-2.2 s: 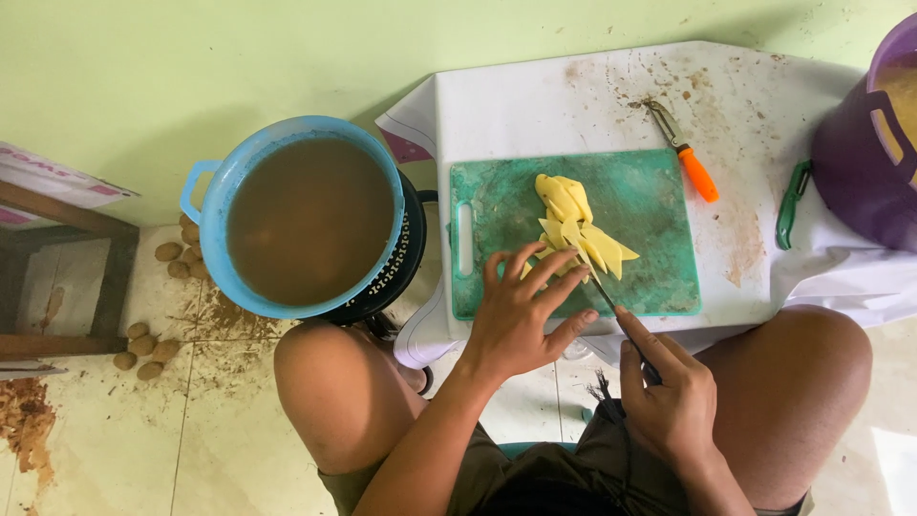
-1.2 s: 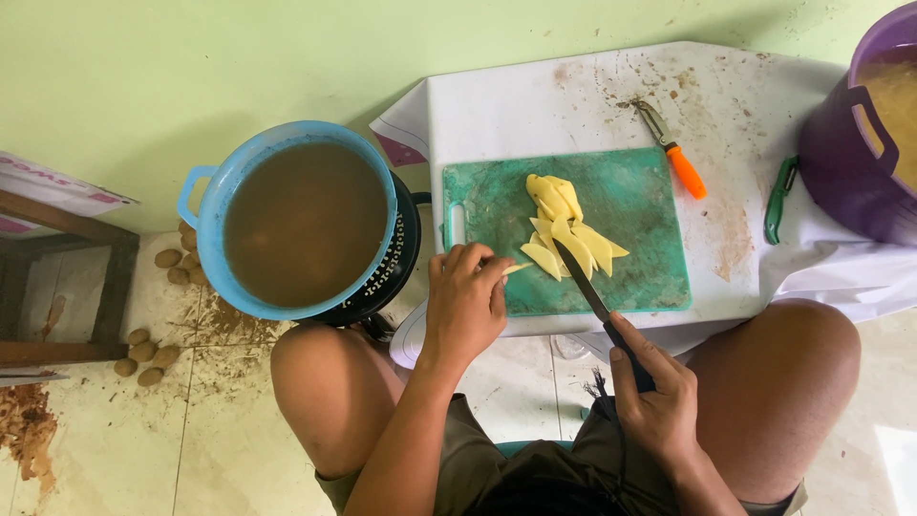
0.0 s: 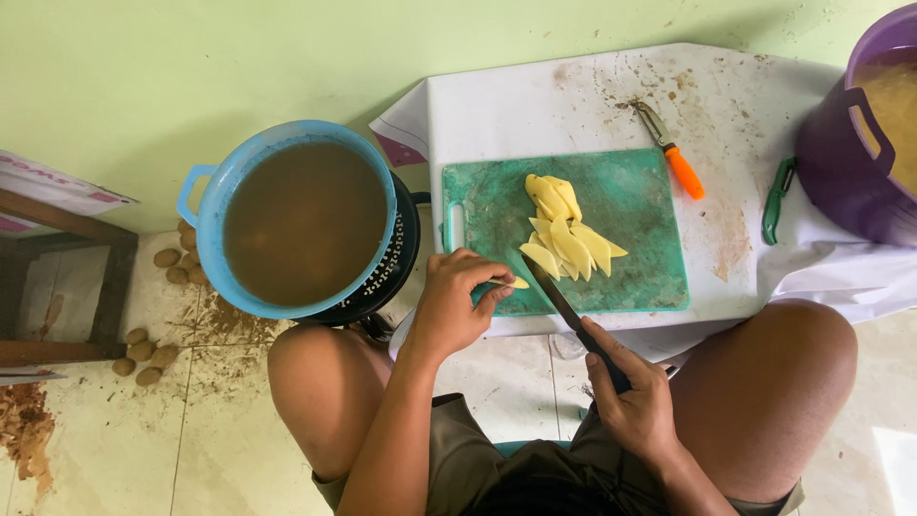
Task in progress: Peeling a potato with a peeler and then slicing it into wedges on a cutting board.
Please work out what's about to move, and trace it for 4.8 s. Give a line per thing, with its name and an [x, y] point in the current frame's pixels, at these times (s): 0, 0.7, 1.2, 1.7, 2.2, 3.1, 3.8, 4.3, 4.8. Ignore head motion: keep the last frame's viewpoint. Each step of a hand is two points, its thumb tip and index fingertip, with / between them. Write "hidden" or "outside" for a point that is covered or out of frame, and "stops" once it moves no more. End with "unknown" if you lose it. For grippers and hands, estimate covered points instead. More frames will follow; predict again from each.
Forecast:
black-handled kitchen knife: [573, 320] [547, 329] [531, 325] [521, 328] [526, 321] [520, 322] [539, 325] [587, 294] [578, 294]
thin peeled potato piece: [512, 282] [505, 285] [500, 286] [500, 287] [500, 286] [498, 286] [498, 282] [515, 241] [523, 219]
left hand: [509, 294]/[511, 283] [487, 284]/[501, 284] [490, 286]/[485, 289] [494, 290]/[492, 292] [496, 290]/[494, 293] [496, 288]/[495, 297] [495, 290]/[493, 294] [506, 254]/[507, 253] [581, 286]/[567, 258]
right hand: [592, 364]/[587, 321] [566, 379]/[558, 329] [551, 380]/[540, 331] [545, 384]/[533, 332] [546, 383]/[535, 330] [542, 380]/[530, 327] [559, 377]/[549, 329] [602, 336]/[587, 303] [598, 338]/[577, 305]

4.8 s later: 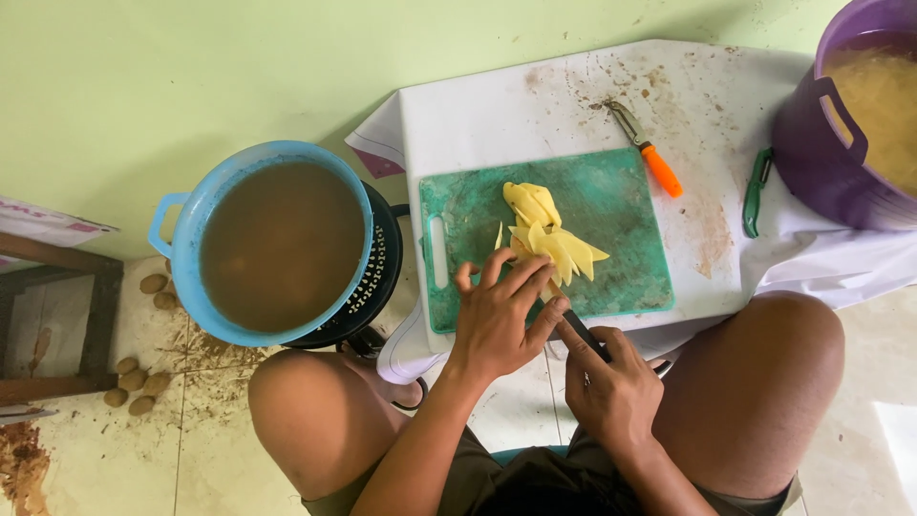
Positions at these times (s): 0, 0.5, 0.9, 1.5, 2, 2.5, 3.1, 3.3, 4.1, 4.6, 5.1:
black-handled kitchen knife: [563, 305] [642, 284] [641, 285] [607, 295] [541, 304] [527, 327] [510, 319] [507, 318] [518, 326] [513, 326] [510, 323]
peeled potato wedge: [524, 205] [524, 205] [537, 206] [508, 186] [487, 308] [497, 303] [488, 298] stops
left hand: [564, 300]/[550, 270] [535, 244]/[543, 229] [513, 213]/[533, 188] [491, 197]/[504, 176] [460, 302]/[483, 302] [471, 291]/[490, 284] [482, 299]/[479, 291] [481, 300]/[480, 287] stops
right hand: [586, 349]/[563, 317] [635, 335]/[653, 294] [634, 336]/[650, 294] [612, 341]/[627, 297] [563, 344]/[557, 306] [546, 371]/[540, 329] [527, 374]/[518, 325] [524, 374]/[517, 326] [534, 377]/[533, 332] [534, 386]/[520, 332] [533, 383]/[519, 330]

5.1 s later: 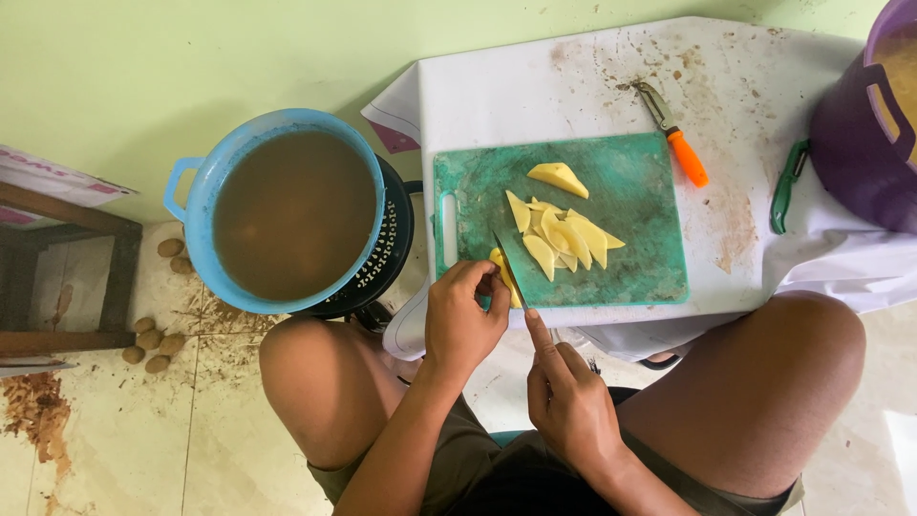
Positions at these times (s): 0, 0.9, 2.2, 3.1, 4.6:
black-handled kitchen knife: [524, 305] [517, 298] [580, 286] [553, 307] [524, 312]
left hand: [496, 287]/[496, 273] [493, 283]/[493, 273] [538, 288]/[543, 260] [500, 281]/[498, 265] [497, 283]/[497, 271]
right hand: [544, 367]/[534, 312] [532, 355]/[523, 302] [604, 337]/[577, 295] [571, 361]/[566, 310] [543, 374]/[535, 318]

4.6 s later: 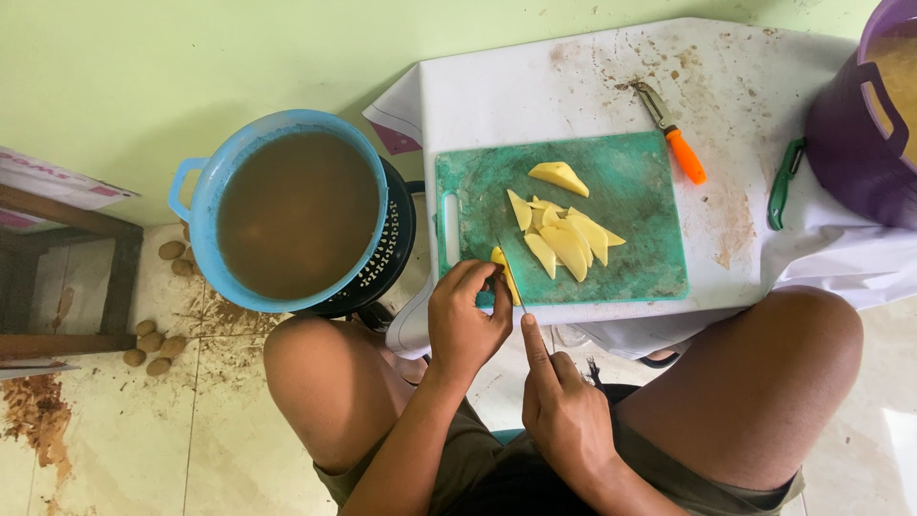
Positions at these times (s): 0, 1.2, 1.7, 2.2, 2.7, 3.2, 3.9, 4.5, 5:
black-handled kitchen knife: [524, 311] [516, 301] [530, 319] [540, 317] [583, 283] [585, 281] [582, 284] [563, 297] [537, 291]
peeled potato wedge: [504, 274] [499, 275] [501, 274] [500, 273] [499, 276] [501, 276] [504, 275] [502, 256] [498, 254]
left hand: [498, 283]/[498, 271] [496, 283]/[498, 272] [497, 284]/[497, 272] [497, 281]/[498, 270] [532, 282]/[527, 259] [571, 282]/[554, 244] [502, 294]/[517, 251] [484, 271]/[508, 256] [494, 261]/[491, 259]
right hand: [544, 373]/[535, 318] [535, 361]/[525, 309] [553, 382]/[543, 327] [563, 376]/[553, 324] [607, 329]/[580, 290] [608, 330]/[583, 289] [591, 334]/[592, 292] [577, 343]/[574, 300] [558, 338]/[549, 291]

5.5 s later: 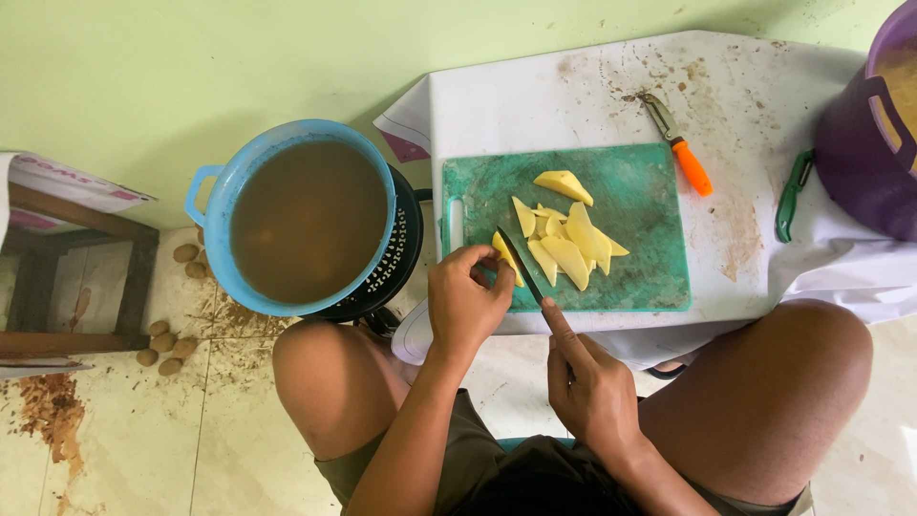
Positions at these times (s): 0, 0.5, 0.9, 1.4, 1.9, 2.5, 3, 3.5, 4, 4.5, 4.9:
black-handled kitchen knife: [540, 300] [535, 297] [533, 296] [529, 294] [525, 288] [525, 287] [556, 297] [580, 287] [583, 287] [591, 291] [586, 285]
left hand: [503, 268]/[498, 261] [501, 271]/[498, 258] [502, 271]/[500, 259] [501, 271]/[498, 258] [501, 270]/[499, 262] [505, 269]/[501, 260] [504, 269]/[503, 259] [504, 270]/[503, 259] [563, 283]/[553, 249] [593, 272]/[569, 245] [560, 259]/[560, 224]
right hand: [561, 347]/[549, 300] [558, 347]/[546, 301] [557, 352]/[543, 298] [556, 350]/[540, 296] [548, 341]/[536, 291] [545, 339]/[535, 289] [580, 353]/[569, 303] [594, 332]/[591, 290] [591, 330]/[585, 298] stops

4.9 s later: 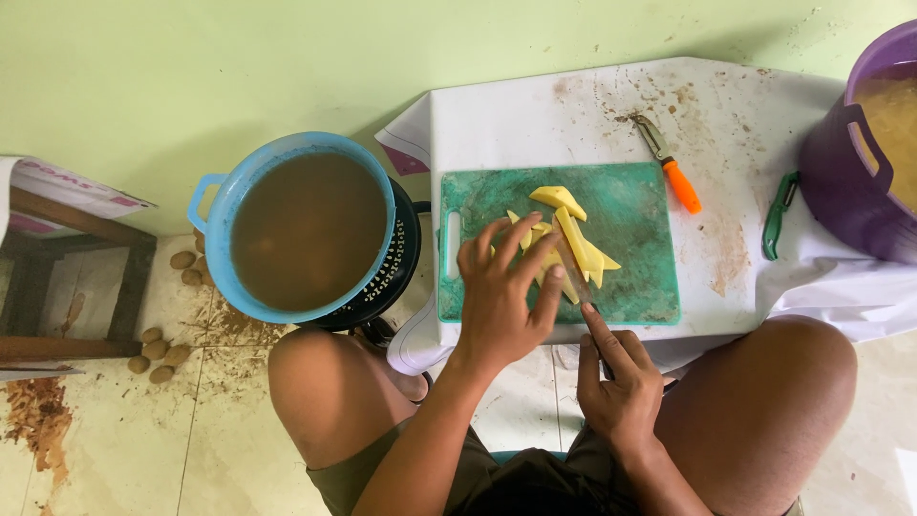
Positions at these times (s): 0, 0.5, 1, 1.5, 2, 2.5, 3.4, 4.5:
black-handled kitchen knife: [583, 295] [582, 296] [579, 296] [579, 295] [590, 298] [570, 303] [540, 314] [542, 317]
peeled potato wedge: hidden hidden hidden hidden [511, 276] [496, 269] [523, 294] [522, 290]
left hand: [558, 269]/[558, 235] [515, 284]/[516, 258] [514, 285]/[519, 261] [513, 283]/[520, 260] [492, 273]/[516, 256] [496, 283]/[488, 279] [519, 298]/[512, 317] [515, 293]/[506, 310]
right hand: [592, 343]/[588, 308] [587, 342]/[588, 306] [584, 343]/[585, 307] [585, 342]/[586, 306] [594, 345]/[605, 301] [579, 351]/[587, 306] [549, 361]/[548, 311] [565, 377]/[551, 320]

